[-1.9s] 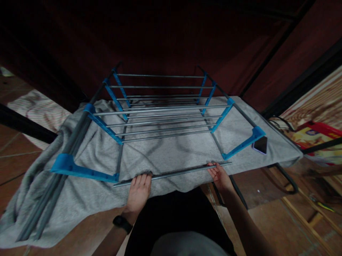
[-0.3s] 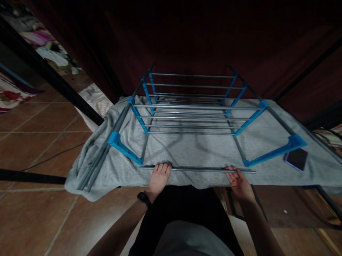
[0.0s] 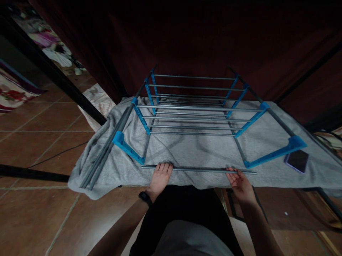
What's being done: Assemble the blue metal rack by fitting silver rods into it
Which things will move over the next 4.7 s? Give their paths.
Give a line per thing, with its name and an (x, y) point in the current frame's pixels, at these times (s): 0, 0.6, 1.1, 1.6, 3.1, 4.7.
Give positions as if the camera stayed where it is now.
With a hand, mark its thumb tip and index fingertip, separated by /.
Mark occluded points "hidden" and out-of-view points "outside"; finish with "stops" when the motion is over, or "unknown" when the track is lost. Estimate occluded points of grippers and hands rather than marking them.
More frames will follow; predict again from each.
bundle of silver metal rods: (196, 169) (195, 169) (193, 168) (191, 168) (188, 165) (187, 166)
left hand: (168, 171)/(172, 167) (164, 170)/(168, 166) (157, 171)/(162, 166) (154, 171)/(159, 166) (142, 170)/(140, 166) (141, 165)/(142, 166)
right hand: (236, 171)/(236, 170) (233, 171)/(234, 169) (231, 168)/(232, 167) (229, 167)/(229, 164) (231, 163)/(230, 164) (231, 164)/(230, 164)

